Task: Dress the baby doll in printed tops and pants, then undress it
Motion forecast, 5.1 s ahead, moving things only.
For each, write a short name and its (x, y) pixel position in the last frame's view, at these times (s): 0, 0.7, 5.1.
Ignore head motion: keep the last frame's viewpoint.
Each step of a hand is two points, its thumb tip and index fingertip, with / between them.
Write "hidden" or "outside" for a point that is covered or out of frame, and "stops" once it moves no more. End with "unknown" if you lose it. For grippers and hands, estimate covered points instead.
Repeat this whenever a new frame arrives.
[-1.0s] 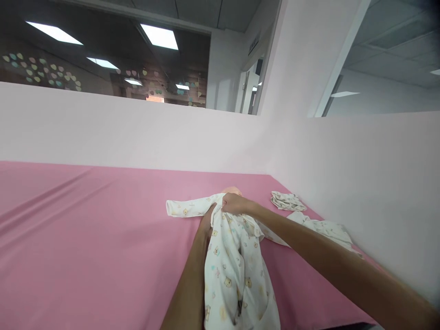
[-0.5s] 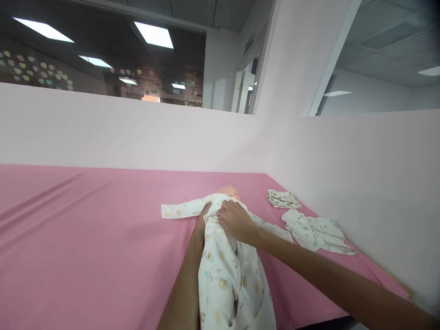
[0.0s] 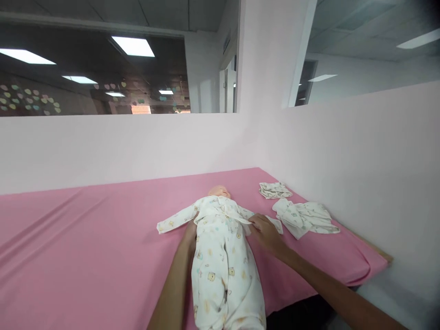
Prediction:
baby doll: (222, 240) (225, 245) (223, 250)
printed white baby top: (220, 213) (224, 222) (218, 226)
right hand: (251, 224)/(249, 228) (259, 244)/(262, 250) unknown

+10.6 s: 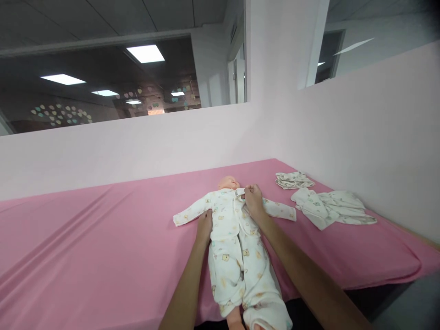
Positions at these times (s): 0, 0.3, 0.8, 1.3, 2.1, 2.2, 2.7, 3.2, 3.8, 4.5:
left hand: (212, 209)/(216, 215) (210, 210)/(214, 211) (232, 200)/(235, 200) (228, 197)/(231, 203) (225, 197)/(227, 200) (225, 197)/(227, 201) (227, 200)/(228, 194) (228, 211)/(229, 206) (230, 209)/(231, 207) (228, 206)/(228, 211)
right hand: (246, 190)/(246, 188) (232, 196)/(238, 193) (239, 198)/(239, 202) (236, 195)/(234, 200) (231, 200)/(234, 201) (231, 208)/(231, 203) (239, 211)/(240, 215) (238, 207)/(239, 205) (238, 206)/(238, 208) (237, 207)/(236, 209)

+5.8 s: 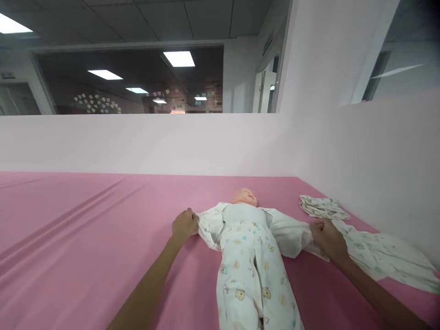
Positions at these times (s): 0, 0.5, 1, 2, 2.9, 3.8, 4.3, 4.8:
printed white baby top: (275, 229) (218, 233) (212, 234) (214, 234) (216, 232) (287, 234) (291, 236) (300, 240)
left hand: (192, 216)/(193, 218) (212, 226)/(220, 214) (204, 219)/(207, 221) (208, 221)/(207, 221) (192, 221)/(193, 224) (181, 208)/(183, 207) (275, 219)/(275, 219) (270, 220)/(271, 218)
right hand: (314, 224)/(314, 224) (228, 220)/(226, 216) (223, 226)/(210, 213) (221, 223)/(215, 215) (214, 207)/(216, 205) (301, 227)/(302, 232) (322, 236)/(316, 230) (352, 224)/(348, 222)

